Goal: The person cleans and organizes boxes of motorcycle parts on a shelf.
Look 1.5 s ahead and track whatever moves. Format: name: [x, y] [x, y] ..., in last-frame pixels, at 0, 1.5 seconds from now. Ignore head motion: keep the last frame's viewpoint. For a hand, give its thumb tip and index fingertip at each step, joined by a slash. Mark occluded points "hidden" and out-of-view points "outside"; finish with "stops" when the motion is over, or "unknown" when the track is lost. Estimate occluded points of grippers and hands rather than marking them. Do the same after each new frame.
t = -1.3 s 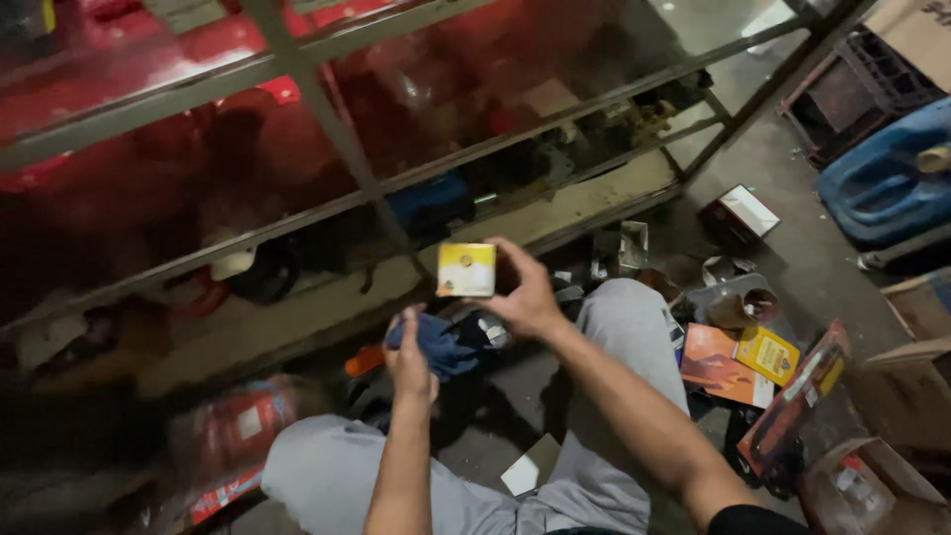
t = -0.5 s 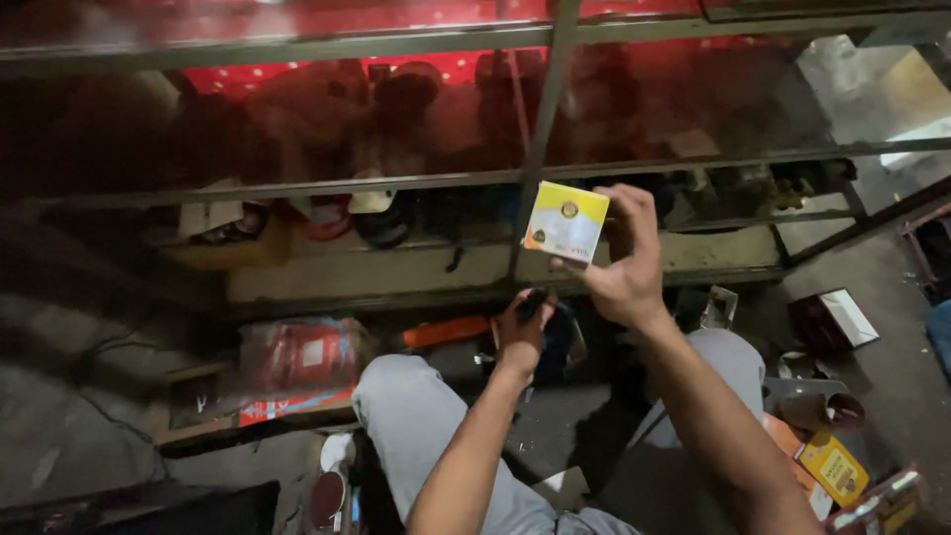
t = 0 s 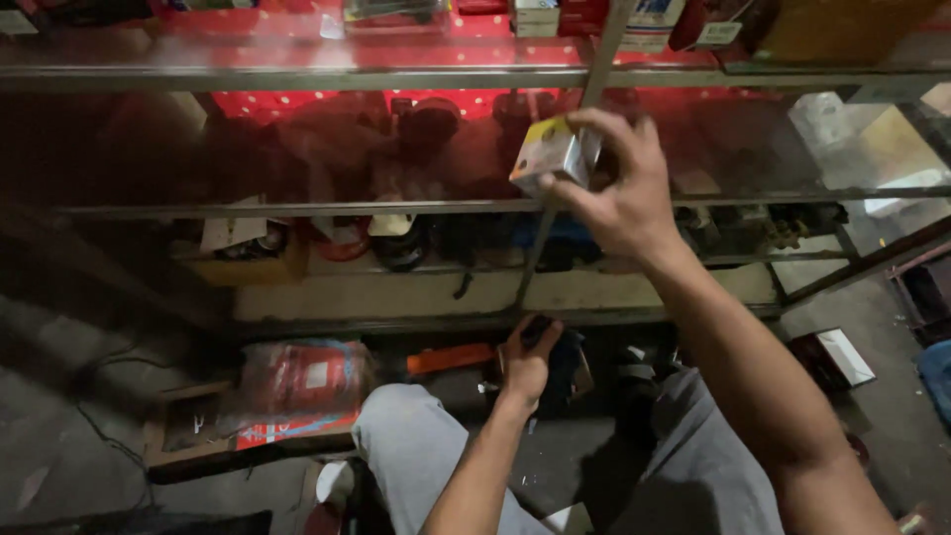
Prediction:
yellow and white parts box: [554, 156] outside
dark blue cloth: [553, 357] [552, 322]
left hand: [557, 322]/[548, 313] [553, 296]/[554, 297]
right hand: [546, 184]/[575, 116] outside

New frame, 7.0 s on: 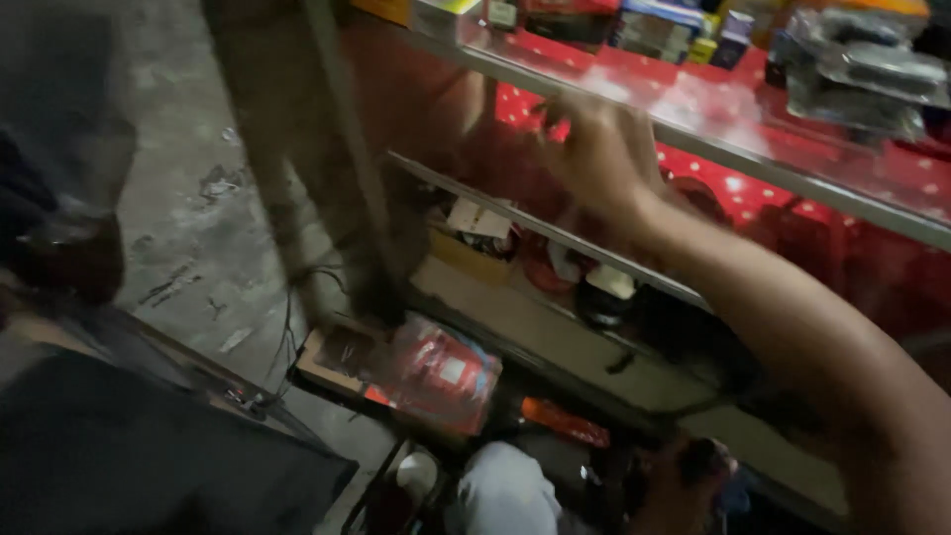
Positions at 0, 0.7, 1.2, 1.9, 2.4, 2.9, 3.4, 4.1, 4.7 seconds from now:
dark blue cloth: [713, 476] outside outside outside outside outside outside outside outside
left hand: [723, 519]/[721, 498] [759, 516]/[775, 524] outside outside outside outside outside outside outside/[781, 534]
right hand: [535, 140]/[543, 122] outside outside outside outside outside outside outside outside/[772, 534]

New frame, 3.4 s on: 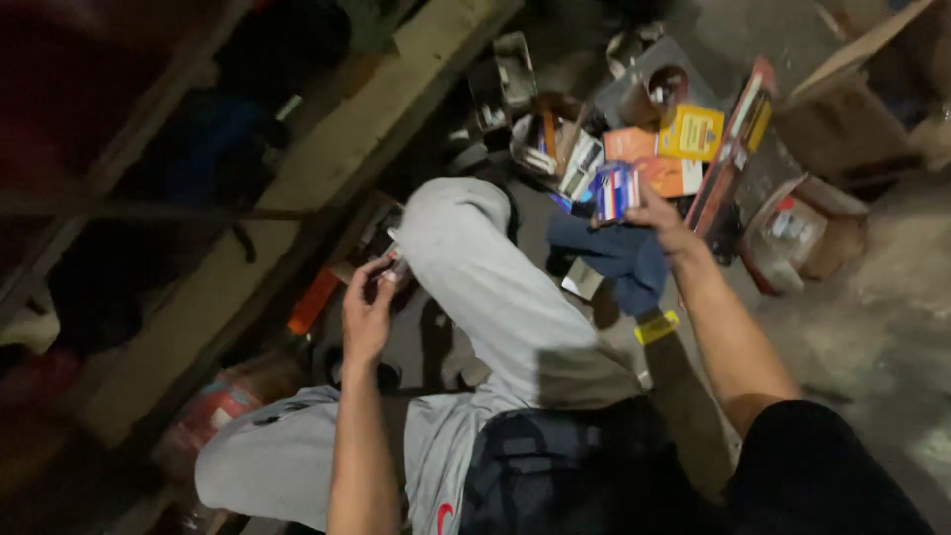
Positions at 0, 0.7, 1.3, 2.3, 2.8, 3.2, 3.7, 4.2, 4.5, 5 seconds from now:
dark blue cloth: [621, 256] [388, 254] [391, 264] [402, 262] [365, 224] [295, 272] [261, 275] [335, 256] [286, 282] [318, 284]
small blue, red and white striped box: [615, 193] [294, 254] [308, 260] [296, 260] [267, 287] [291, 287] [258, 285] [295, 278] [278, 280] [299, 296]
left hand: [389, 275]/[388, 261] [284, 290]/[265, 264] [295, 282]/[286, 265] [308, 283]/[266, 269] [296, 294]/[250, 280] [326, 286]/[282, 262] [288, 292]/[259, 269] [319, 303]/[287, 260] [280, 301]/[291, 251] [289, 314]/[311, 263]
right hand: [627, 215]/[605, 172] [324, 219]/[301, 242] [324, 225]/[306, 252] [332, 229]/[323, 237] [305, 152]/[291, 172] [288, 274]/[255, 237] [282, 276]/[264, 259] [301, 241]/[304, 242] [287, 310]/[265, 267] [277, 285]/[272, 264]

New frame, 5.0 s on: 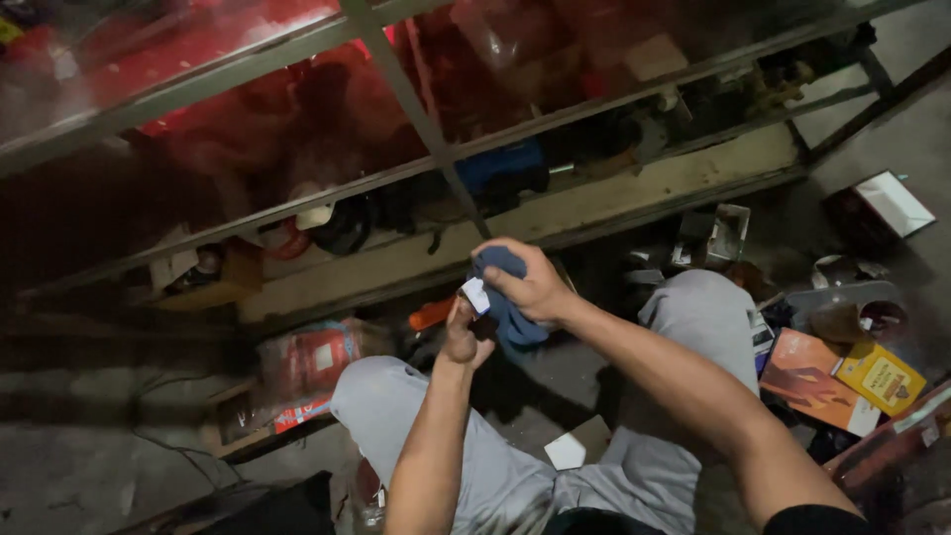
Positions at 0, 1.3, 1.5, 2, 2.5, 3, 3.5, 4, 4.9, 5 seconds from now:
left hand: [461, 304]/[487, 274] [488, 293]/[491, 277] [477, 282]/[468, 269] [477, 283]/[479, 263] [490, 294]/[485, 267] [470, 300]/[486, 271] [461, 292]/[479, 267] [466, 287]/[486, 266] [483, 307]/[474, 265] [482, 314]/[478, 266]
right hand: [484, 278]/[479, 260] [499, 254]/[485, 235] [489, 254]/[492, 243] [518, 237]/[518, 255] [493, 253]/[505, 232] [494, 259]/[499, 241] [496, 274]/[494, 252] [488, 265]/[494, 248] [501, 270]/[492, 254] [499, 258]/[496, 239]

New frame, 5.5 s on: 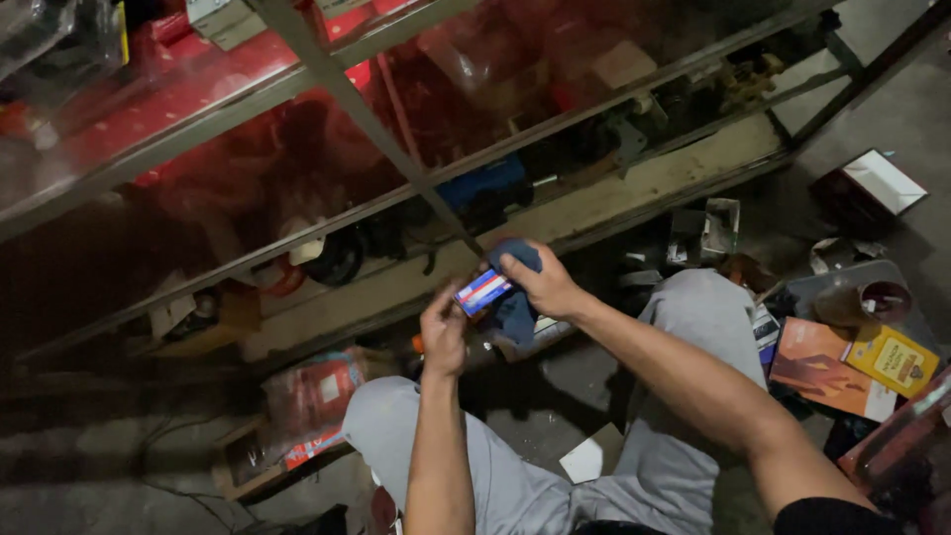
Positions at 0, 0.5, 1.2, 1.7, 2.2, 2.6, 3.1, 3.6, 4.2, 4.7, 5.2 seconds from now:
dark blue cloth: [514, 294] [510, 283] [514, 275] [448, 279] [391, 283] [429, 300] [456, 325] [475, 313] [493, 299] [496, 308] [509, 288]
small blue, red and white striped box: [481, 291] [477, 292] [486, 289] hidden hidden hidden hidden hidden [463, 301] [484, 330] [485, 318]
left hand: [462, 312]/[468, 280] [477, 297]/[478, 281] [476, 297]/[475, 275] [483, 307]/[490, 308] [426, 308]/[448, 301] [388, 306]/[420, 280] [440, 324]/[456, 299] [463, 307]/[467, 282] [468, 306]/[477, 292] [463, 314]/[494, 300] [479, 331]/[486, 292]
right hand: [502, 259]/[491, 265] [490, 274]/[496, 261] [489, 254]/[492, 243] [516, 285]/[529, 232] [641, 334]/[664, 291] [553, 353]/[561, 317] [449, 372]/[435, 334] [479, 326]/[466, 285] [490, 293]/[493, 259] [485, 298]/[496, 267] [492, 272]/[503, 241]

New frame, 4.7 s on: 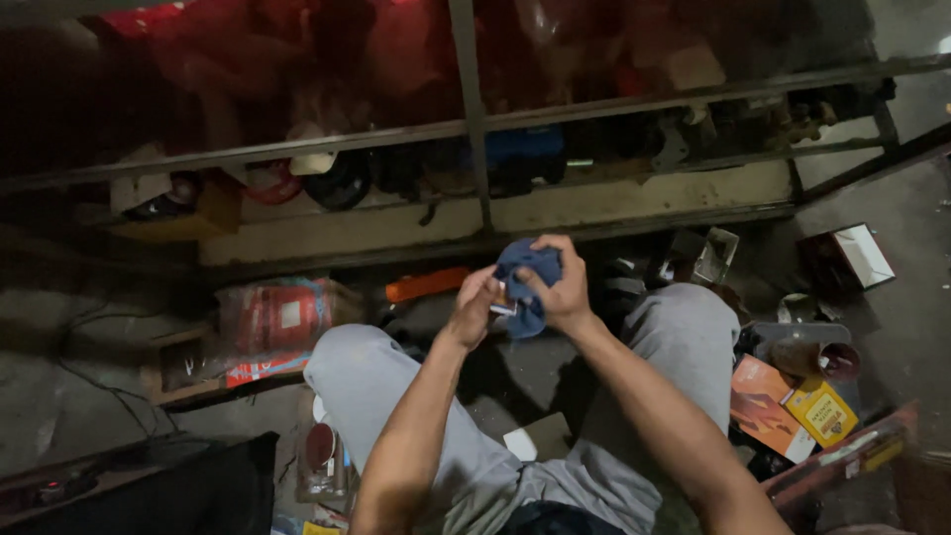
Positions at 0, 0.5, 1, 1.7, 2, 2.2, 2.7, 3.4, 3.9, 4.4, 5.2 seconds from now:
dark blue cloth: [526, 284] [543, 268] [540, 274] [532, 276] [547, 253] [520, 278] [512, 270] [549, 254] [522, 274] [531, 268] [550, 257]
small blue, red and white striped box: [502, 302] [510, 291] [505, 287] [498, 265] [491, 269] [493, 260] [482, 258] [497, 272] [489, 266] [499, 267] [517, 265]
left hand: [489, 280]/[517, 276] [507, 301]/[515, 265] [498, 287]/[513, 270] [482, 279]/[498, 260] [461, 280]/[488, 244] [479, 269]/[499, 249] [477, 266]/[494, 256] [487, 271]/[504, 261] [496, 273]/[500, 236] [494, 284]/[490, 233] [526, 286]/[506, 246]
right hand: [519, 270]/[538, 244] [531, 247]/[551, 220] [528, 252]/[551, 222] [523, 262]/[545, 229] [544, 237]/[562, 216] [513, 272]/[535, 239] [512, 259]/[534, 232] [545, 231]/[557, 220] [518, 259]/[529, 233] [520, 252]/[527, 232] [535, 246]/[558, 221]

